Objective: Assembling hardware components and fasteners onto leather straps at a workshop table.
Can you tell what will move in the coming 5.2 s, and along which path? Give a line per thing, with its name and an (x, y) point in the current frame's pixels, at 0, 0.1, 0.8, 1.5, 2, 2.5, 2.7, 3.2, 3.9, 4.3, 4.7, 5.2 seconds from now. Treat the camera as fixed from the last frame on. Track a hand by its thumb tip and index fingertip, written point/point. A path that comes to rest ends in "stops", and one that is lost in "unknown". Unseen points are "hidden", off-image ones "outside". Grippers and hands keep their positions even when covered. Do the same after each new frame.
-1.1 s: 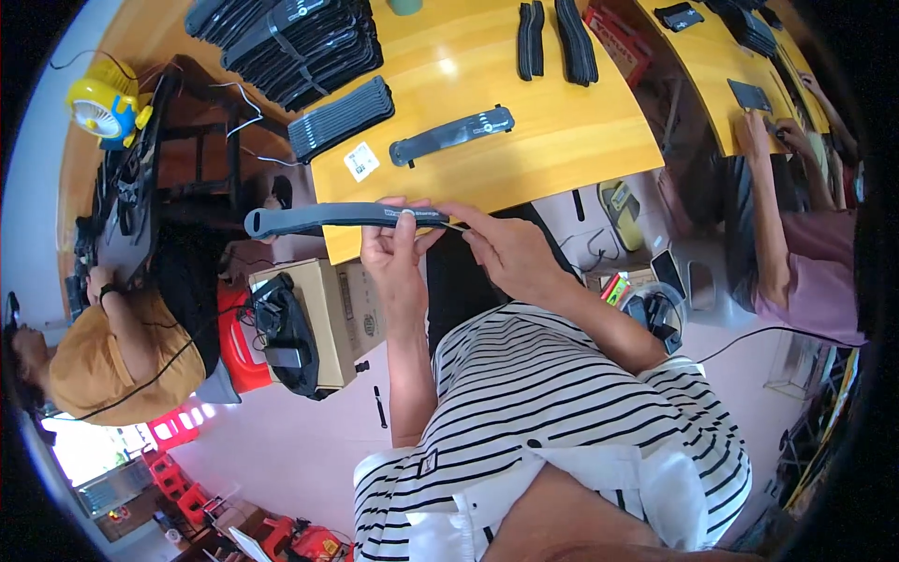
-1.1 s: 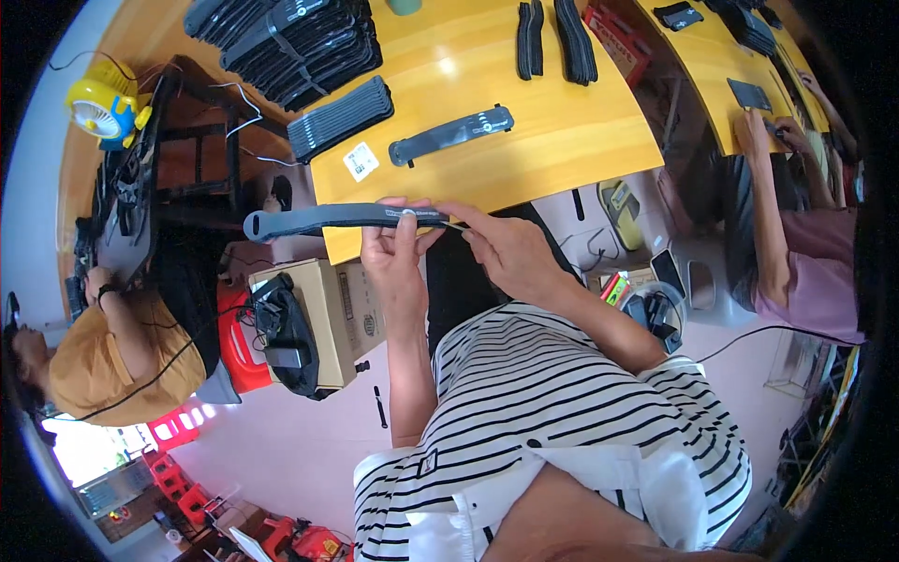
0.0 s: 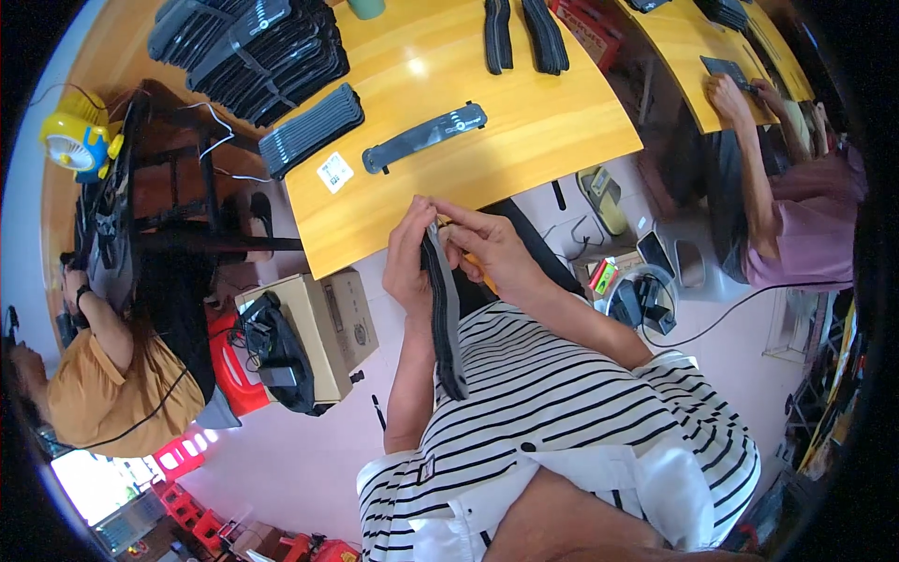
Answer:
dark grey strap with white logo: (444, 306) (455, 304) (455, 276) (362, 215) (390, 242) (388, 201) (365, 219) (391, 206) (419, 204) (433, 206) (456, 219) (485, 228)
small orange-handled screwdriver: (473, 264) (473, 261) (485, 252) (475, 213) (474, 215) (477, 228) (475, 226) (477, 236) (483, 242) (510, 243) (513, 247) (518, 252)
left hand: (439, 232)/(430, 209) (439, 234)/(433, 209) (450, 225)/(447, 197) (436, 209)/(436, 193) (450, 218)/(444, 200) (425, 215)/(437, 201) (433, 217)/(436, 200) (425, 217)/(440, 202) (471, 253)/(464, 222) (472, 254)/(473, 226) (489, 282)/(492, 251) (520, 300)/(522, 264)
right hand: (453, 230)/(433, 205) (453, 230)/(436, 204) (467, 219)/(450, 202) (474, 217)/(460, 198) (476, 222)/(462, 203) (481, 228)/(467, 213) (477, 227)/(462, 213) (480, 235)/(462, 218) (487, 244)/(467, 236) (487, 258)/(470, 240) (499, 282)/(486, 269) (508, 255)/(504, 251)

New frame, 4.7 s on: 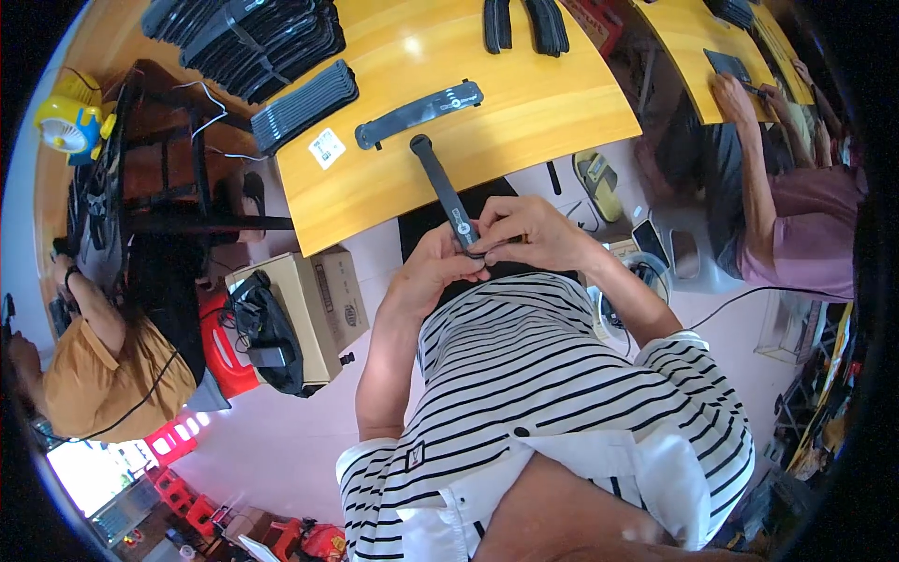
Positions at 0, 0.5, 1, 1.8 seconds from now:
dark grey strap with white logo: (448, 195) (478, 205) (472, 186) (526, 141)
small orange-handled screwdriver: (507, 225) (511, 231) (516, 237) outside
left hand: (481, 261)/(485, 229) (513, 280)/(515, 243) (492, 242)/(505, 231) (477, 296)/(483, 296)
right hand: (492, 261)/(478, 247) (501, 233)/(497, 229) (497, 248)/(491, 235) outside

